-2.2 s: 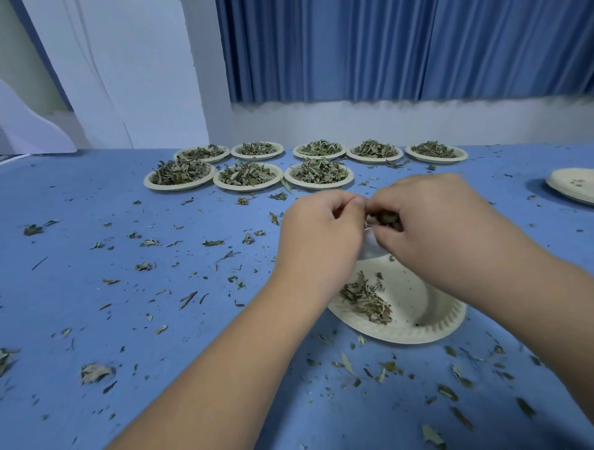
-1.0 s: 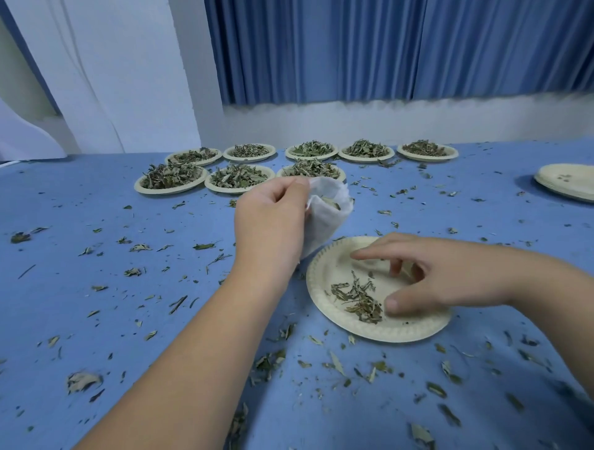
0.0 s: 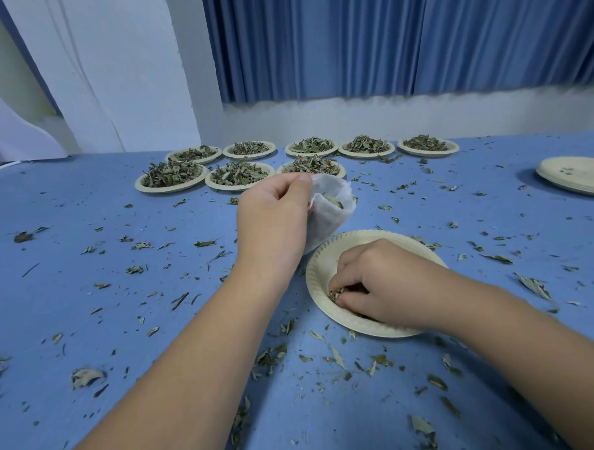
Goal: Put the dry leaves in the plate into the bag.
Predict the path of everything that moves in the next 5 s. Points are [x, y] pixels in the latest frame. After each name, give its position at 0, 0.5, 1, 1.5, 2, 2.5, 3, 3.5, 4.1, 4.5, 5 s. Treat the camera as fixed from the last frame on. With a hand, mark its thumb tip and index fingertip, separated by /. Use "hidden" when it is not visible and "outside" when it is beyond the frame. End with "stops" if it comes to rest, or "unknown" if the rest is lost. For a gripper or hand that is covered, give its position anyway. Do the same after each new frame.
white fabric drawstring bag: [326, 212] [328, 211] [337, 220] [335, 220] [336, 213] [329, 210] stops
small clump of dry leaves: [338, 295] [387, 207] [340, 185] [337, 196] [336, 197] [333, 192] [332, 191] [331, 192] [334, 194] [337, 194] [334, 190]
left hand: [305, 178]/[328, 188] [307, 178]/[324, 196] [323, 179]/[342, 187] [324, 182]/[346, 184] [318, 180]/[342, 182] [308, 178]/[340, 174] [306, 179]/[336, 173] [307, 179]/[337, 171] [309, 179]/[342, 172] [311, 179]/[344, 176] [307, 177]/[331, 175]
right hand: [330, 289]/[331, 296] [370, 214]/[362, 207] [333, 192]/[327, 196] [336, 198]/[328, 196] [346, 179]/[338, 182] [394, 263]/[392, 279] [407, 255]/[389, 267] [352, 280]/[352, 281] [322, 274]/[331, 279] [325, 270]/[326, 281] [344, 258]/[344, 269]

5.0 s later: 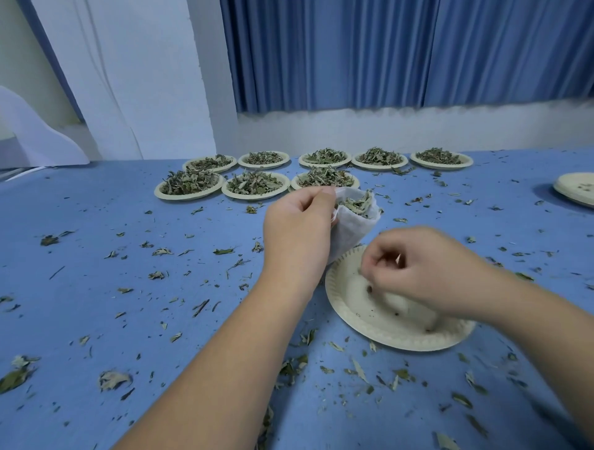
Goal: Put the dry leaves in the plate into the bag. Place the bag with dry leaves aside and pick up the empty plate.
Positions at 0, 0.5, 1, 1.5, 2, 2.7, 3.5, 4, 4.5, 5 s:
white fabric drawstring bag: [353, 223] [352, 225] [359, 238] [357, 230] [367, 236] [400, 210] outside outside outside outside
paper plate with few leaves: [401, 299] [401, 299] [401, 299] [401, 299] [401, 299] [401, 299] [401, 299] [401, 299] [401, 299] [379, 289]
left hand: [330, 191]/[356, 190] [333, 190]/[353, 194] [353, 196]/[374, 204] [338, 189]/[361, 202] [350, 197]/[371, 204] [376, 165]/[405, 168] outside outside [549, 220]/[558, 230] [360, 253]/[352, 253]
right hand: [365, 270]/[365, 281] [348, 207]/[369, 201] [358, 225]/[347, 218] [351, 221]/[352, 217] [352, 220]/[356, 218] [393, 190]/[386, 191] outside outside outside [479, 280]/[493, 309]

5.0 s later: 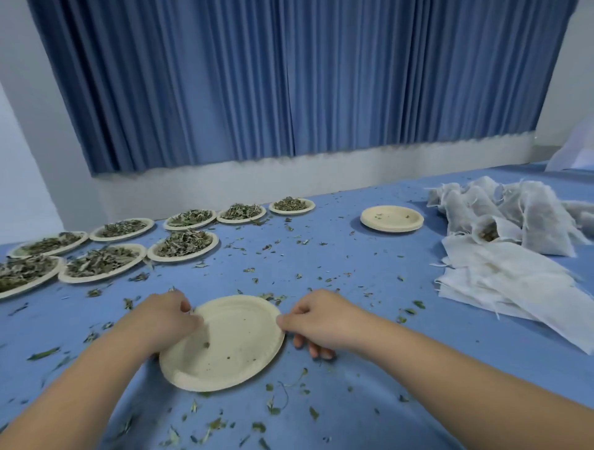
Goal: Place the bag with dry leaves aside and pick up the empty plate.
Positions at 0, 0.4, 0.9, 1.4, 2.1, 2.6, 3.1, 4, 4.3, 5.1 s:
paper plate with few leaves: [223, 342] [290, 301] [390, 208] [394, 217] [388, 215] stops
white fabric drawstring bag: [506, 261] [506, 261] [506, 261] [506, 261] [506, 261] [518, 264] [357, 255] [102, 295] [70, 286] [73, 285]
left hand: [197, 315]/[190, 317] [249, 279]/[251, 280] [295, 263]/[303, 260] [294, 265]/[303, 260] [304, 270]/[315, 270] [316, 278]/[324, 274] [348, 261]/[354, 220] [97, 291]/[90, 321] [71, 300]/[87, 295] [66, 290]/[83, 291]
right hand: [277, 316]/[291, 336] [331, 286]/[330, 286] [417, 219]/[415, 218] [411, 220]/[417, 216] [444, 270]/[460, 278] [444, 259]/[461, 271] [342, 229]/[340, 240] [169, 250]/[174, 265] [212, 244]/[216, 245] [216, 246]/[216, 246]

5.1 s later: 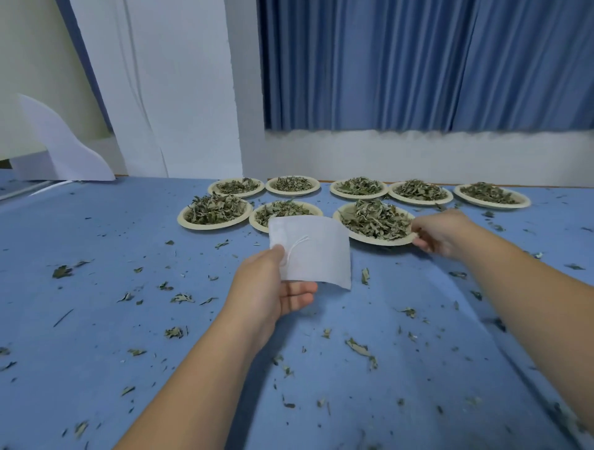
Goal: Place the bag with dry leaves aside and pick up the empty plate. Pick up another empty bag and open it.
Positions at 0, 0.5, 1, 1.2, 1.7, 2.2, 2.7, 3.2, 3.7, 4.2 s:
white fabric drawstring bag: [312, 251] [308, 247] [359, 266] [382, 279] [375, 289] [372, 287] [359, 286] [356, 288] [375, 277] [363, 272]
paper plate heaped with leaves: [376, 225] [448, 333] [479, 417] stops
heap of dry leaves: [376, 220] [450, 327] [483, 407] stops
left hand: [282, 247]/[294, 252] [278, 242]/[282, 246] [317, 272]/[334, 274] [332, 275]/[350, 272] [278, 279]/[290, 247] [331, 262]/[331, 290] [329, 259]/[334, 269] [310, 255]/[320, 252] [318, 261]/[349, 250] [317, 247]/[332, 241]
right hand: [410, 231]/[413, 231] [504, 328]/[520, 337] [491, 291]/[492, 296] [385, 277]/[372, 212] [363, 256]/[358, 259] [348, 257]/[362, 234] [358, 257]/[358, 245] [360, 267]/[359, 249] [466, 290]/[430, 270] [442, 308]/[425, 284]

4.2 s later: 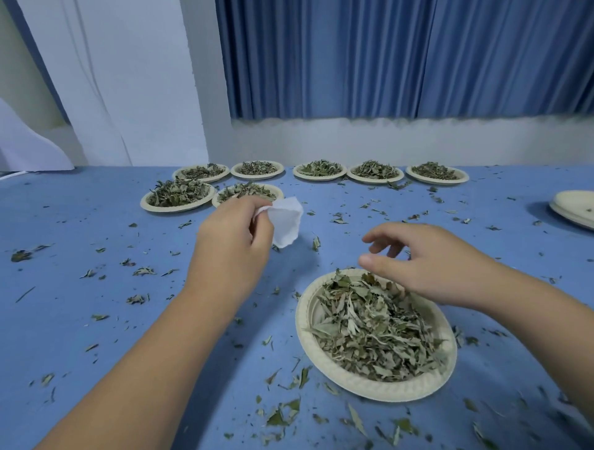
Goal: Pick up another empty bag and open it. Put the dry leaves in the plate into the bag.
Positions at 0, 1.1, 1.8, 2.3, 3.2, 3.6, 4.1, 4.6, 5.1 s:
white fabric drawstring bag: [284, 222] [310, 263] [320, 265] [334, 269] [338, 271] [338, 272] [344, 275] [338, 292] [334, 287]
left hand: [257, 211]/[272, 207] [289, 239]/[293, 252] [301, 244]/[310, 244] [327, 260]/[346, 261] [329, 260]/[347, 268] [331, 258]/[347, 270] [335, 263]/[351, 270] [339, 256]/[358, 270] [336, 254]/[353, 261]
right hand: [356, 252]/[352, 239] [332, 304]/[337, 298] [341, 281]/[343, 280] [342, 272]/[350, 269] [353, 264]/[347, 264] [349, 321]/[358, 278] [356, 291]/[351, 285] [333, 285]/[349, 269] [344, 289]/[337, 272]

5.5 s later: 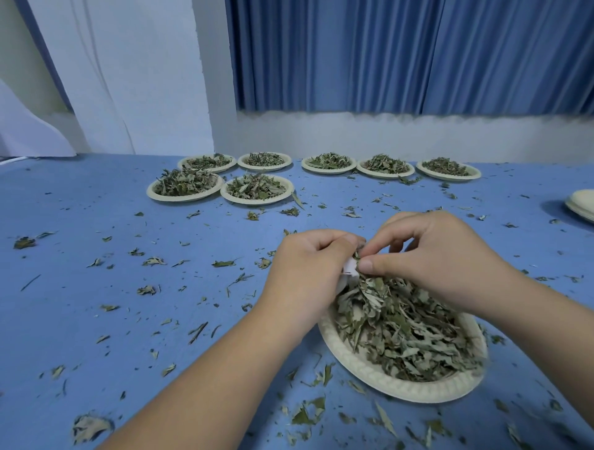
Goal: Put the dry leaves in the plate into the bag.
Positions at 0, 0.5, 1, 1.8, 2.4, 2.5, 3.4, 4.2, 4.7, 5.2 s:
white fabric drawstring bag: [349, 270] [352, 260] [339, 264] [341, 263] [353, 276] [352, 275] [354, 267] [354, 265] [358, 252] [356, 250]
heap of dry leaves: [399, 325] [401, 321] [401, 321] [382, 316] [392, 326] [394, 325] [403, 325] stops
left hand: [349, 239]/[368, 249] [354, 234]/[372, 240] [336, 233]/[354, 238] [338, 235]/[357, 241] [353, 241]/[372, 245] [350, 241]/[373, 245] [351, 233]/[368, 240] [355, 234]/[375, 240] [345, 227]/[369, 231] [340, 219]/[368, 225]
right hand: [351, 268]/[357, 257] [349, 258]/[349, 247] [366, 248]/[369, 218] [360, 285]/[351, 255] [361, 269]/[362, 268] [361, 272]/[357, 254] [362, 268]/[362, 244] [353, 252]/[363, 254] [350, 262]/[346, 247] [354, 247]/[344, 236]

